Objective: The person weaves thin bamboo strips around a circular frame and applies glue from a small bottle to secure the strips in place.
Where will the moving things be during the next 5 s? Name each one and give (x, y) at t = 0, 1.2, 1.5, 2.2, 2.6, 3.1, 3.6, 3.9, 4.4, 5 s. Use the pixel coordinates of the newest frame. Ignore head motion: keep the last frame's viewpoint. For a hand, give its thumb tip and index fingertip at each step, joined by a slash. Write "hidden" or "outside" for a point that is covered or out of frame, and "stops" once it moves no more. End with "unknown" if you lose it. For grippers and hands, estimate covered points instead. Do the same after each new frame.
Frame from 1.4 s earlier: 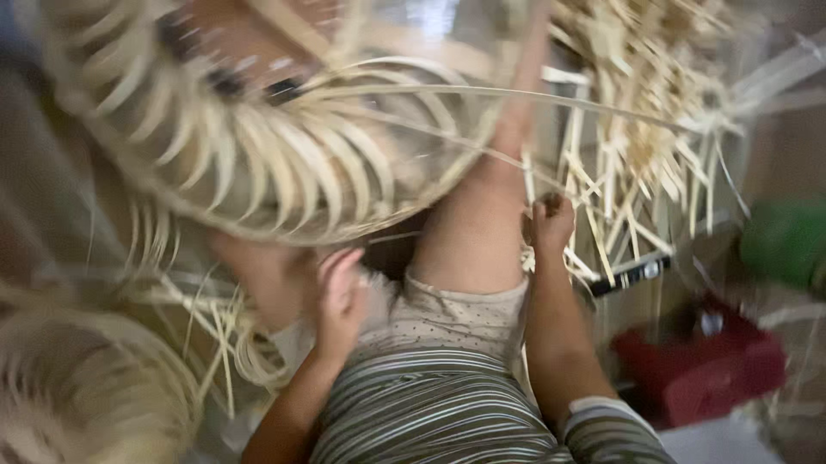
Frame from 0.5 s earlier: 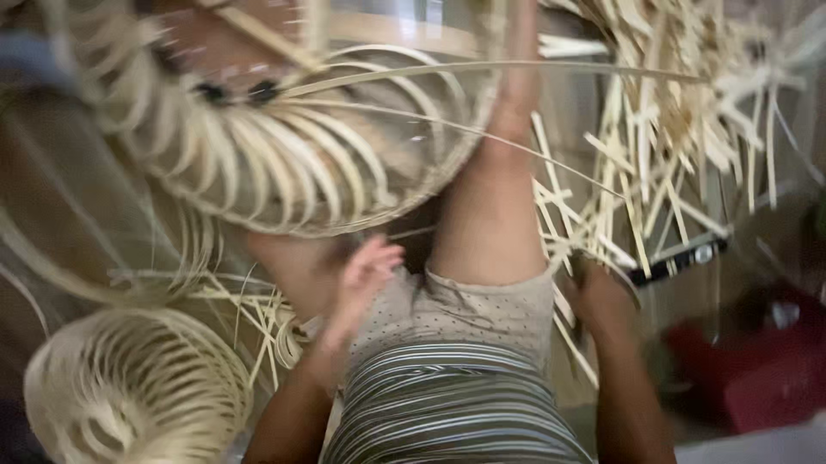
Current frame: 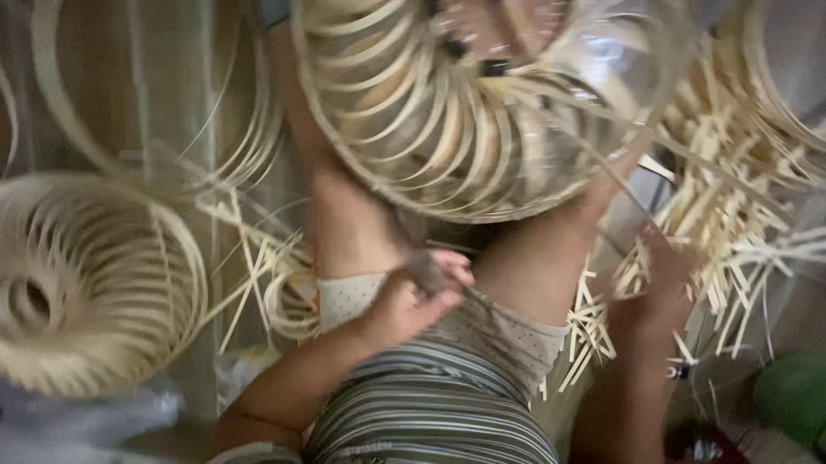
round woven bamboo frame: (490, 71) (479, 114) (469, 124) (460, 138) (451, 140) (453, 142) (481, 156) (481, 156) (482, 154) (474, 138)
wooden-handled knife: (423, 264) (349, 263) (339, 263) (336, 257) (346, 244) (376, 264) (387, 257) (395, 242) (390, 248) (384, 243)
left hand: (463, 300)/(468, 278) (393, 260)/(377, 237) (393, 258)/(374, 234) (392, 254)/(372, 228) (400, 239)/(382, 218) (417, 260)/(404, 233) (424, 247)/(414, 228) (419, 238)/(411, 223) (423, 240)/(409, 222) (424, 243)/(407, 220)
right hand: (592, 260)/(629, 222) (468, 230)/(452, 219) (464, 224)/(450, 216) (460, 222)/(443, 213) (452, 222)/(438, 210) (476, 235)/(469, 219) (659, 252)/(660, 225) (535, 289)/(525, 270) (490, 211)/(489, 197) (492, 224)/(490, 211)

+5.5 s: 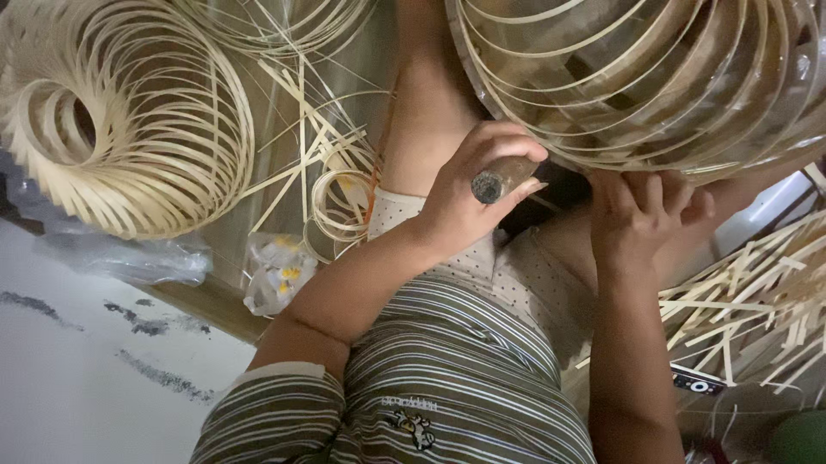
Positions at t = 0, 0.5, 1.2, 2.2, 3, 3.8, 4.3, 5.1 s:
round woven bamboo frame: (645, 71) (644, 76) (666, 71) (685, 72) (708, 37) outside outside outside
wooden-handled knife: (507, 175) (506, 177) (540, 233) (703, 341) hidden (700, 320) stops
left hand: (540, 189)/(538, 153) (540, 190)/(538, 153) (563, 228)/(577, 197) (559, 230)/(606, 211) (551, 225)/(585, 183) (457, 45)/outside (452, 83)/(448, 56) (472, 90)/(464, 66)
right hand: (600, 185)/(608, 168) (604, 185)/(610, 171) (590, 194)/(597, 186) (668, 337)/(674, 344) outside (620, 222)/(612, 200) outside outside

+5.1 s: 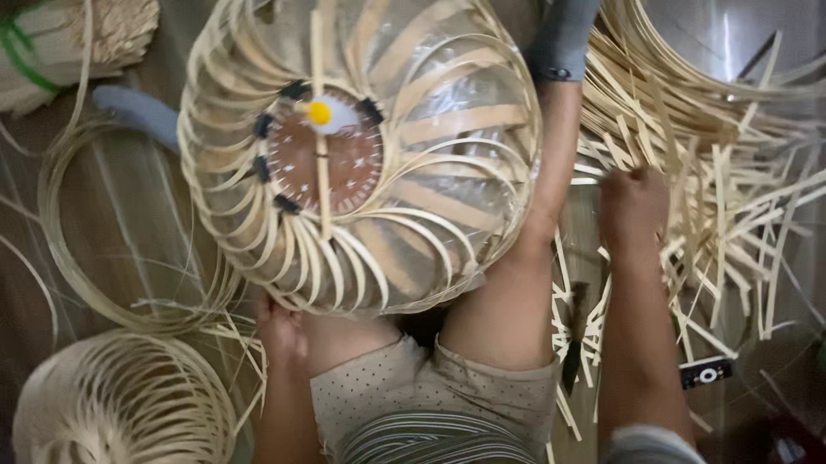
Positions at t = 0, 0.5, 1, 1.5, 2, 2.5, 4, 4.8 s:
round woven bamboo frame: (355, 148) (340, 157) (326, 163) (326, 163) (326, 163) (326, 163) (325, 183) (347, 172)
pair of thin bamboo strips: hidden (587, 272) (656, 350) (549, 360) (458, 369) (450, 362) (433, 276) (443, 268)
left hand: (283, 291)/(273, 276) (288, 296)/(279, 282) (284, 307)/(277, 291) (286, 331)/(279, 311) (406, 328)/(402, 314) (388, 331)/(390, 325) (353, 247)/(252, 251) (354, 230)/(301, 218)
right hand: (605, 186)/(611, 184) (619, 308)/(622, 302) (640, 306)/(641, 296) (649, 300)/(652, 287) (466, 334)/(464, 327) (455, 330)/(453, 325) (438, 295)/(441, 283) (444, 285)/(452, 275)

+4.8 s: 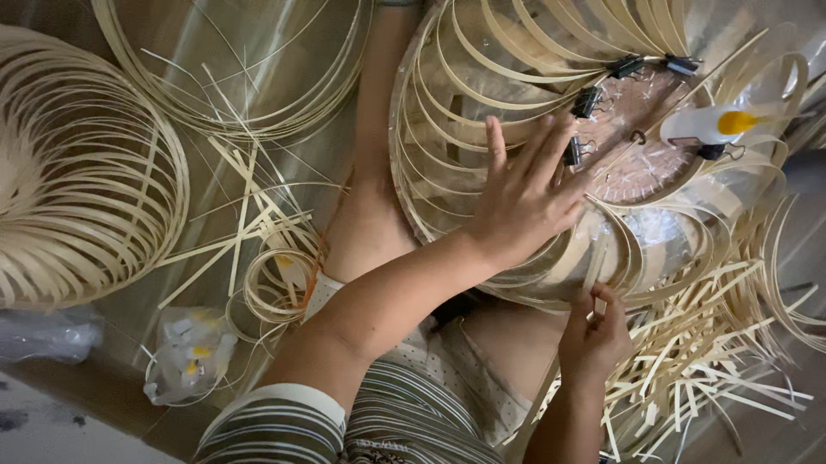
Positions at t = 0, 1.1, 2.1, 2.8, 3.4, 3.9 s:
pair of thin bamboo strips: (594, 277) (586, 269) (599, 261) (596, 264) (596, 249) (598, 222)
left hand: (585, 198)/(601, 160) (544, 164)/(553, 140) (566, 263)/(590, 219) (561, 259)/(590, 219) (541, 235)/(571, 211) (536, 242)/(551, 228)
right hand: (585, 291)/(594, 287) (579, 289)/(592, 283) (608, 263)/(601, 239) (604, 262)/(602, 236) (599, 266)/(607, 226) (589, 231)/(605, 205)

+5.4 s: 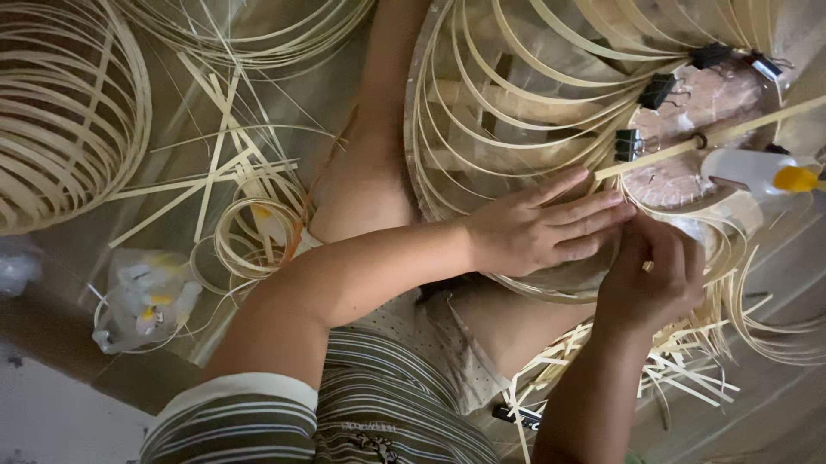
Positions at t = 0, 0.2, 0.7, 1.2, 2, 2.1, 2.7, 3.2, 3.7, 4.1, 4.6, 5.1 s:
round woven bamboo frame: (619, 129) (619, 131) (620, 126) (641, 137) (641, 139) (637, 136) (610, 128) (611, 128) (616, 128) (621, 127) (620, 119) (617, 118)
glue bottle with yellow cap: (755, 173) (755, 173) (755, 173) (755, 173) (755, 173) (755, 173) (755, 173) (755, 173) (755, 173) (710, 117) (649, 256) (639, 258)
pair of thin bamboo strips: (639, 226) (634, 230) (628, 235) (631, 225) (624, 215) (614, 237) (622, 221) (627, 221) (617, 264) (616, 253) (616, 242) (613, 247)
left hand: (577, 249)/(605, 233) (576, 247)/(614, 226) (580, 246)/(615, 218) (570, 232)/(606, 207) (572, 242)/(600, 217) (570, 246)/(598, 219) (567, 253)/(595, 233) (569, 250)/(599, 232) (566, 240)/(592, 223) (562, 237)/(596, 215) (563, 240)/(606, 224) (573, 244)/(607, 217)
right hand: (639, 224)/(639, 223) (637, 241)/(641, 237) (620, 230)/(627, 231) (635, 246)/(656, 221) (628, 231)/(641, 224) (628, 234)/(634, 224) (627, 220)/(627, 221) (629, 222)/(629, 220) (689, 200)/(777, 181) (684, 148)/(737, 129) (643, 269)/(679, 250) (631, 264)/(667, 252)

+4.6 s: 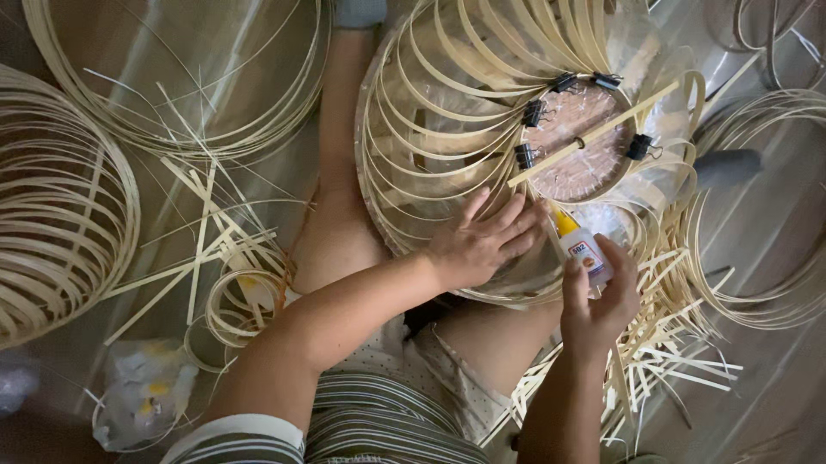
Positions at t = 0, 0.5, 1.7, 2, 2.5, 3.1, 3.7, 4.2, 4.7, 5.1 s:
round woven bamboo frame: (536, 142) (532, 142) (531, 146) (525, 144) (529, 143) (530, 166) (530, 174) (528, 172) (526, 149) (529, 136)
glue bottle with yellow cap: (581, 247) (572, 249) (578, 256) (586, 263) (607, 255) (619, 133) (597, 118) stops
black binder clip: (640, 147) (640, 147) (640, 147) (640, 147) (640, 147) (646, 151) (652, 155) (657, 147) (640, 155) (572, 190)
pair of thin bamboo strips: (555, 242) (553, 246) (558, 258) (559, 264) (566, 269) (576, 259) (586, 249) (585, 250) (587, 255) (584, 274)
left hand: (513, 249)/(544, 228) (521, 251)/(543, 222) (523, 251)/(542, 225) (521, 254)/(543, 226) (516, 250)/(541, 225) (524, 260)/(556, 238) (530, 256)/(552, 235) (532, 252)/(558, 226) (527, 246)/(551, 225) (530, 245)/(558, 218)
right hand: (580, 260)/(604, 239) (569, 257)/(594, 242) (576, 260)/(601, 252) (584, 267)/(607, 256) (616, 264)/(628, 250) (595, 140)/(625, 122) (609, 155)/(663, 131) (655, 155)/(673, 163) (642, 169)/(666, 162) (580, 199)/(593, 186)

